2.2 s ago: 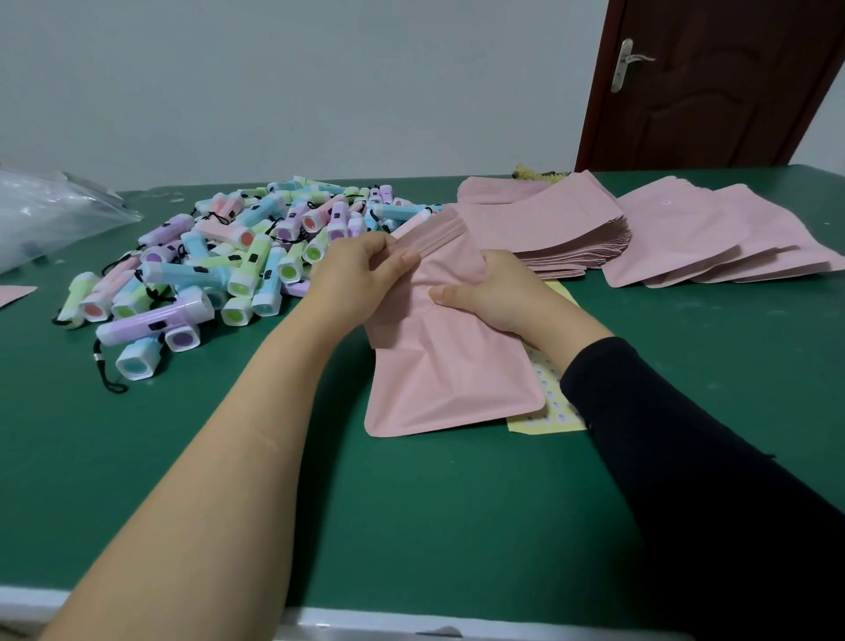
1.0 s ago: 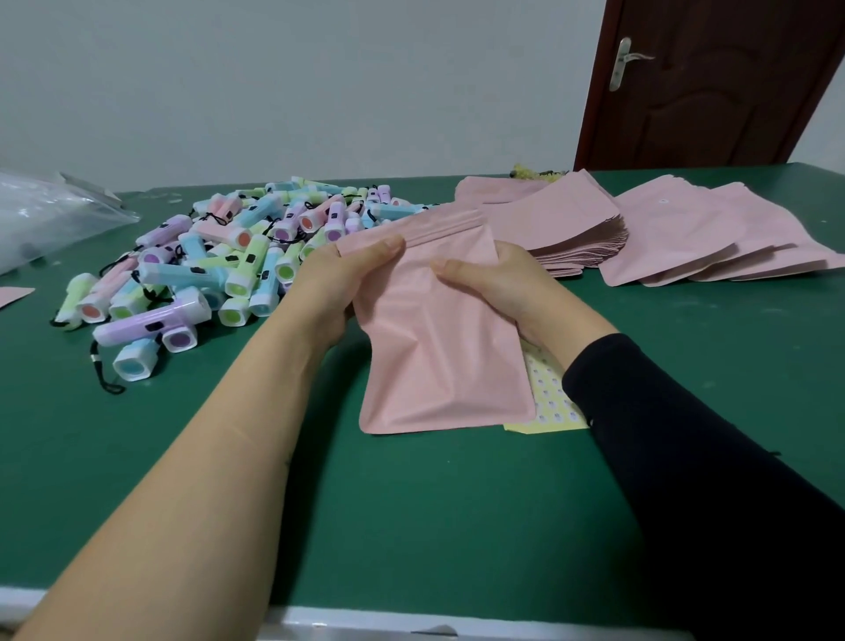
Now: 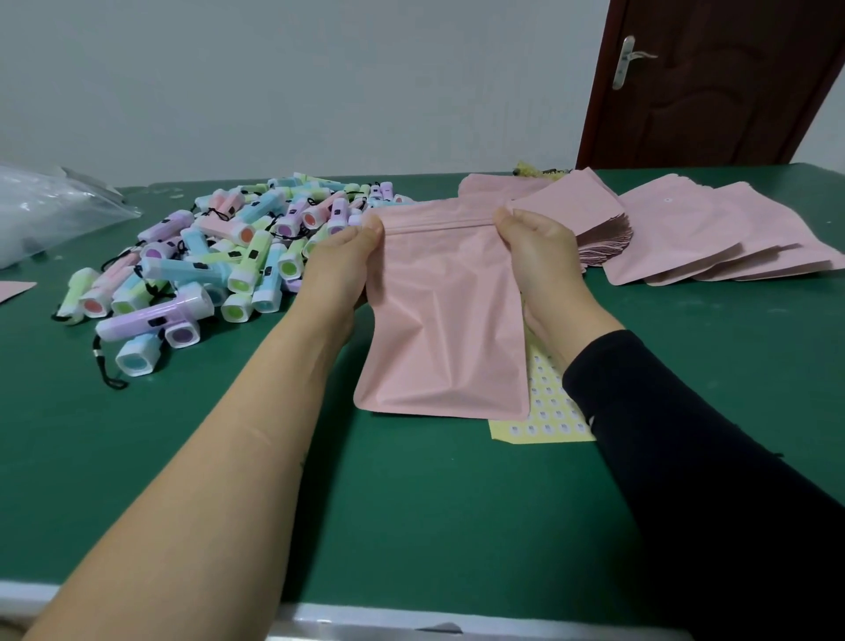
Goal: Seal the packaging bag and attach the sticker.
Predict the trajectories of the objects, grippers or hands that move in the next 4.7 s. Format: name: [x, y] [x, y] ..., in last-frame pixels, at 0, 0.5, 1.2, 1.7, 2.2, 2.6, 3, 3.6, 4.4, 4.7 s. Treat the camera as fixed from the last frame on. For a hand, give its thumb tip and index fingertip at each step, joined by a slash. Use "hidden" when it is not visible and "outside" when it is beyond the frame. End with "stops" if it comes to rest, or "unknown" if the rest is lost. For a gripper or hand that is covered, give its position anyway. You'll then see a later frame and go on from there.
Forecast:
pink zip packaging bag: [445, 309] [422, 256] [426, 255] [397, 286] [391, 290] [391, 290] [391, 290] [391, 290] [393, 294] [385, 294]
yellow sticker sheet: [544, 381] [544, 381] [544, 381] [544, 381] [553, 354] [534, 344] [532, 343] [533, 346] [535, 359] [535, 359]
small round sticker: hidden hidden hidden hidden hidden hidden [523, 315] [526, 313] [478, 260] [419, 265]
left hand: [379, 220]/[384, 242] [392, 227]/[398, 227] [411, 242]/[406, 249] [346, 272]/[327, 234] [540, 350]/[525, 311] [509, 319]/[496, 313] [508, 311]/[494, 325] [506, 308]/[493, 318] [361, 268]/[346, 253] [348, 272]/[351, 260]
right hand: [497, 212]/[488, 243] [448, 259]/[445, 259] [460, 231]/[448, 250] [499, 254]/[490, 256] [533, 286]/[527, 285] [523, 334]/[518, 319] [520, 320]/[520, 317] [515, 319]/[523, 310] [479, 256]/[474, 258] [414, 271]/[412, 270]

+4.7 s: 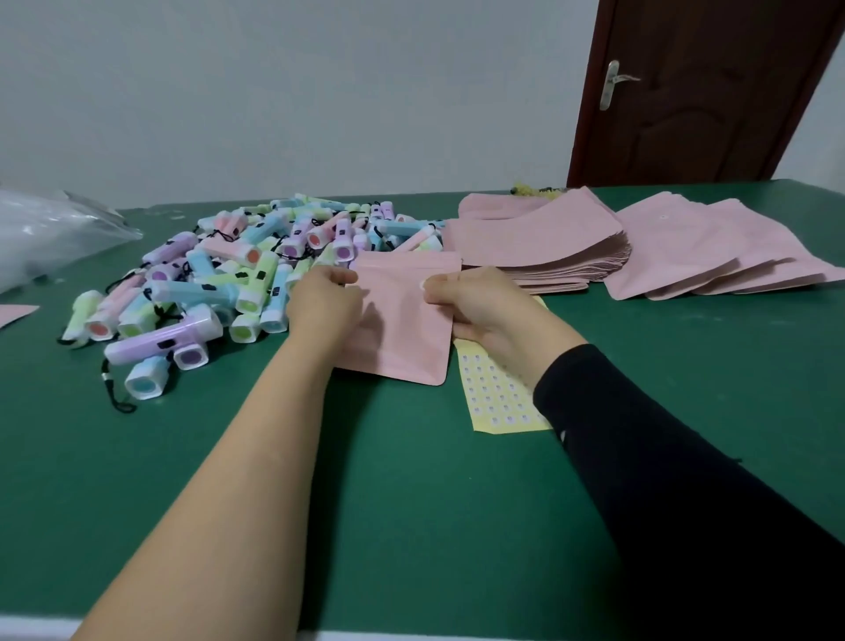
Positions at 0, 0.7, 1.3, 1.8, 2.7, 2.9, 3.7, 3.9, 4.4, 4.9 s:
pink zip packaging bag: [393, 315] [460, 210] [433, 299] [426, 311] [428, 297] [433, 307] [437, 335] [438, 335] [389, 261] [386, 254]
small round sticker: [425, 284] [454, 181] [458, 242] [454, 249] hidden hidden [465, 281] [465, 283] [394, 209] [372, 201]
left hand: [354, 292]/[357, 280] [422, 244]/[431, 215] [402, 251]/[419, 245] [388, 247]/[408, 247] [381, 236]/[402, 229] [386, 252]/[406, 236] [397, 259]/[409, 253] [395, 244]/[407, 246] [306, 214]/[332, 212] [314, 225]/[335, 221]
right hand: [421, 291]/[418, 289] [449, 190]/[449, 187] [458, 248]/[453, 247] [463, 246]/[456, 262] [448, 242]/[451, 244] [454, 258]/[452, 246] [473, 242]/[462, 251] [481, 236]/[473, 260] [451, 275]/[453, 276] [428, 273]/[424, 269]

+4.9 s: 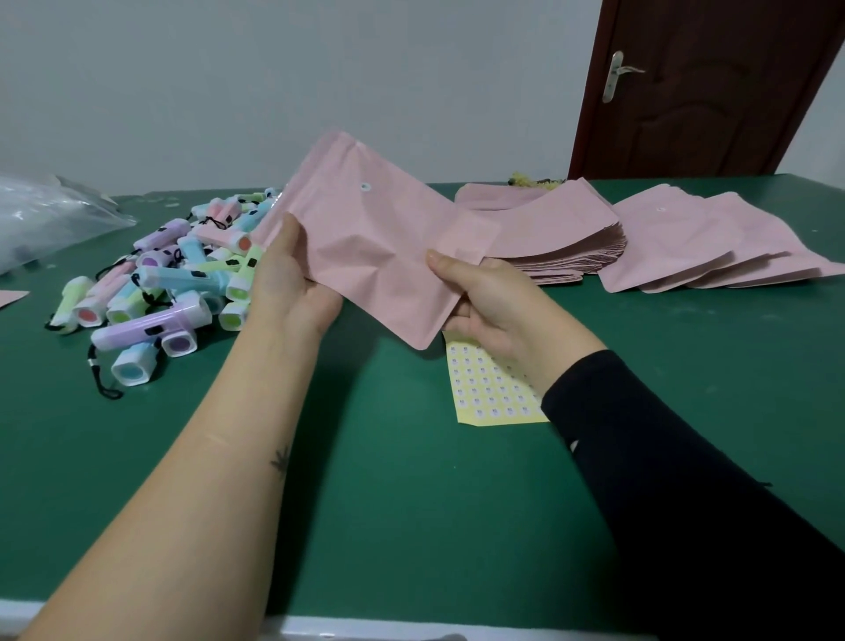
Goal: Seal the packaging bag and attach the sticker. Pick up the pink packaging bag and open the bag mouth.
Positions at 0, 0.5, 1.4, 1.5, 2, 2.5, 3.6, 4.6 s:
pink zip packaging bag: [378, 241] [376, 243] [444, 219] [533, 175] [692, 195] [683, 203] [676, 230] [676, 230]
pink zip packaging bag: [544, 221] [544, 221] [544, 221] [544, 221] [544, 221] [544, 221] [526, 222] [445, 177]
small round sticker: [364, 186] [362, 193] [520, 131] [540, 124] [713, 160] [710, 175] hidden hidden
left hand: [306, 211]/[327, 207] [338, 226]/[350, 225] [318, 220]/[327, 215] [308, 224]/[319, 213] [400, 243]/[406, 234] [407, 249]/[412, 240] [418, 264]/[428, 255] [398, 214]/[398, 211]
right hand: [421, 261]/[417, 257] [432, 263]/[433, 264] [482, 255]/[480, 248] [551, 214]/[550, 207] [666, 221]/[670, 214] [668, 230]/[670, 230] [571, 256]/[539, 217] [504, 164]/[491, 163]

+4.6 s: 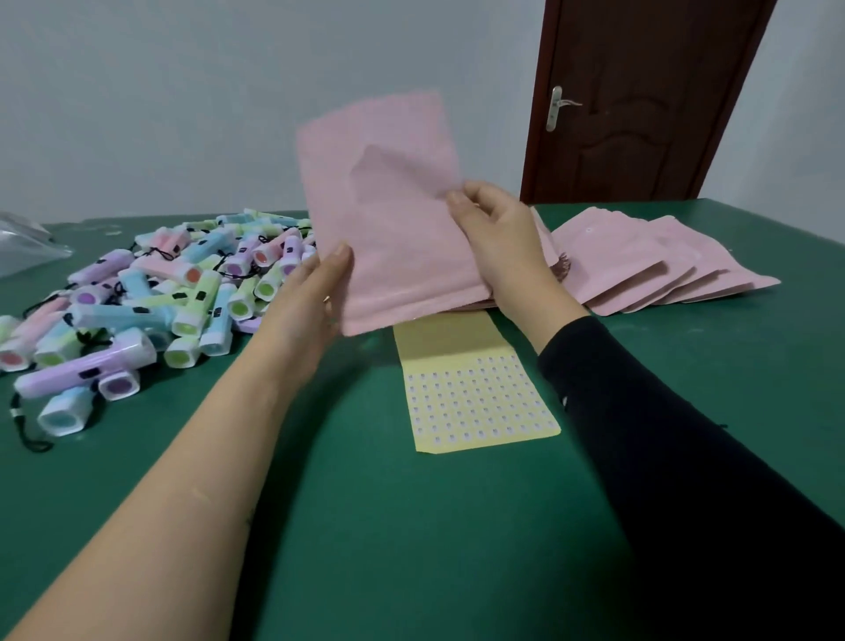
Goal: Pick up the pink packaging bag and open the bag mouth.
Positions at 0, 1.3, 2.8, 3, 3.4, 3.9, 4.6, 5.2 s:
pink zip packaging bag: [389, 215] [380, 247] [381, 244] [383, 244] [381, 245] [374, 236] [418, 225] [397, 211]
left hand: [349, 247]/[349, 242] [397, 284]/[387, 279] [392, 281]/[389, 280] [391, 278]/[392, 279] [389, 273]/[398, 277] [379, 269]/[385, 275] [374, 254]/[384, 266] [370, 266]/[376, 300]
right hand: [449, 198]/[436, 198] [422, 238]/[384, 252] [420, 247]/[390, 254] [420, 246]/[390, 254] [420, 246]/[392, 256] [397, 278]/[381, 289] [410, 260]/[410, 290] [387, 259]/[376, 240]

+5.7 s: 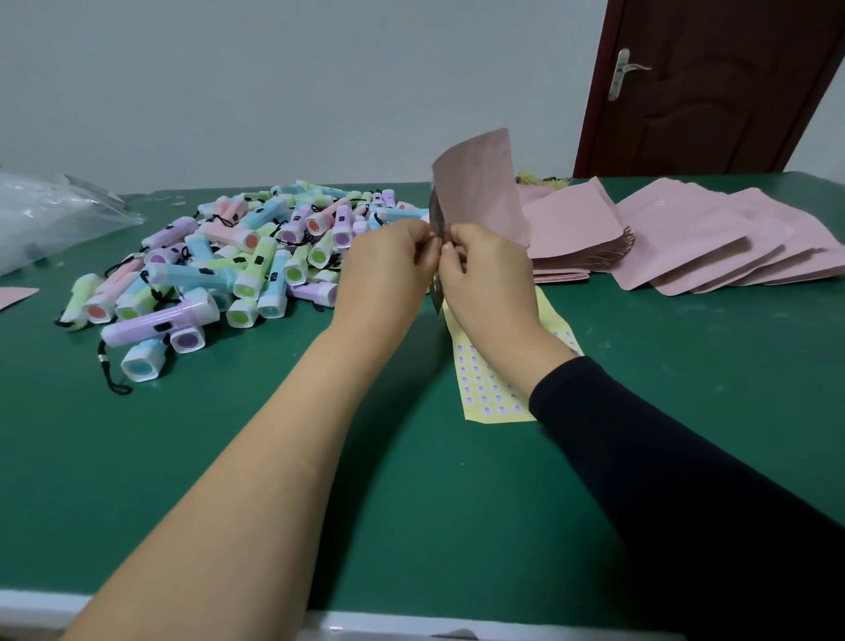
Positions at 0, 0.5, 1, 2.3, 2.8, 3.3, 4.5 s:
pink zip packaging bag: [475, 196] [471, 199] [461, 196] [432, 225] [434, 223] [439, 223] [439, 185]
left hand: [426, 237]/[418, 266] [428, 240]/[427, 265] [430, 238]/[433, 255] [425, 269]/[413, 219] [424, 261]/[409, 218] [410, 270]/[436, 237] [426, 273]/[390, 196]
right hand: [452, 240]/[440, 246] [464, 239]/[459, 258] [449, 250]/[438, 216] [460, 271]/[429, 221] [479, 256]/[466, 202] [488, 262]/[492, 235] [478, 174]/[423, 197]

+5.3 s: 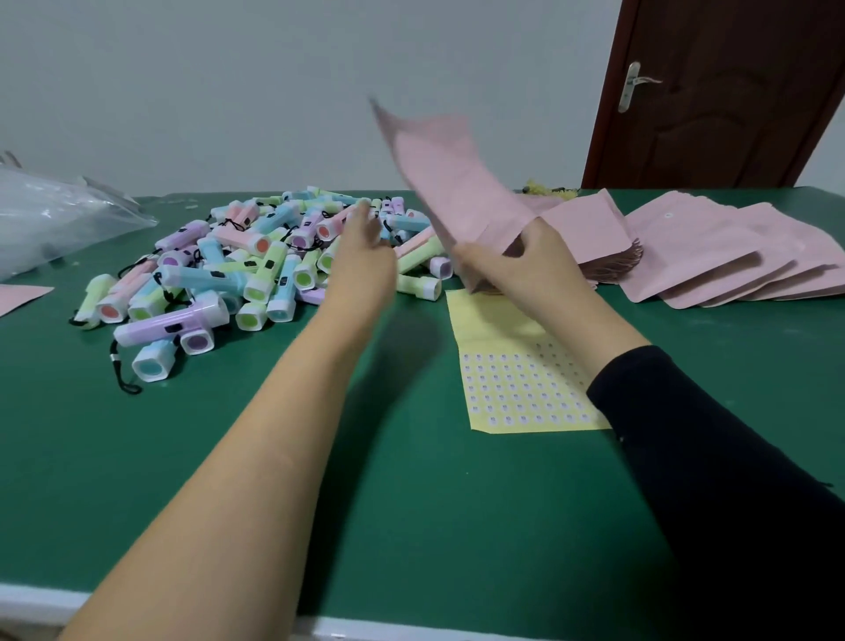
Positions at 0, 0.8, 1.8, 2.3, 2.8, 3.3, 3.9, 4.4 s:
pink zip packaging bag: [456, 189] [372, 252] [420, 216] [427, 214] [412, 227] [472, 239] [441, 235] [315, 218]
left hand: [382, 253]/[364, 196] [294, 236]/[291, 239] [436, 220]/[471, 243] [452, 228]/[479, 249] [422, 222]/[443, 226] [496, 245]/[511, 255] [451, 221]/[486, 237] [294, 190]/[359, 208]
right hand: [452, 244]/[471, 241] [435, 329]/[468, 327] [436, 234]/[419, 240] [418, 227]/[402, 229] [449, 270]/[444, 271] [499, 253]/[473, 253] [457, 278]/[465, 297] [451, 286]/[437, 272]

